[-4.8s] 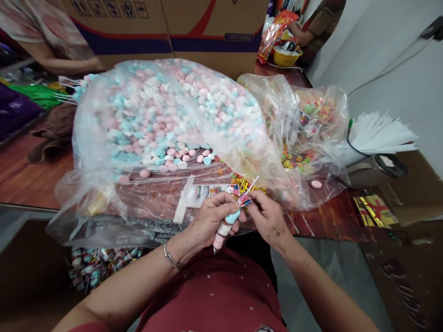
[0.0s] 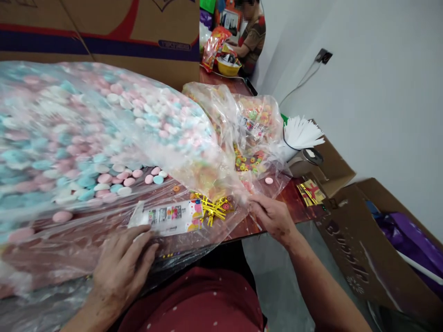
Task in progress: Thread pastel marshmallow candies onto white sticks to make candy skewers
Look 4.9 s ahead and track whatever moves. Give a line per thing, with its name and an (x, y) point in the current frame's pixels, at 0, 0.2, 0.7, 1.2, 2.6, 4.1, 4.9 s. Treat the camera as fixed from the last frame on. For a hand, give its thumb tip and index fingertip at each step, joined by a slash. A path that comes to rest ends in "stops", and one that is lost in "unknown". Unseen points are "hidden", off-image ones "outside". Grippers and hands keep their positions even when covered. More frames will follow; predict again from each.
stack of printed candy wrappers: (167, 216) (167, 216) (167, 216) (167, 216) (170, 223) (181, 175) (179, 173)
left hand: (153, 246)/(155, 237) (176, 269)/(181, 252) (169, 262)/(178, 254) (168, 259)/(177, 252) (152, 216)/(151, 221) (136, 253)/(142, 258) (149, 225)/(150, 230)
right hand: (253, 202)/(246, 201) (274, 185)/(270, 183) (273, 174)/(268, 174) (176, 189)/(168, 190) (182, 211)/(180, 213) (195, 186)/(194, 189) (195, 181)/(188, 182)

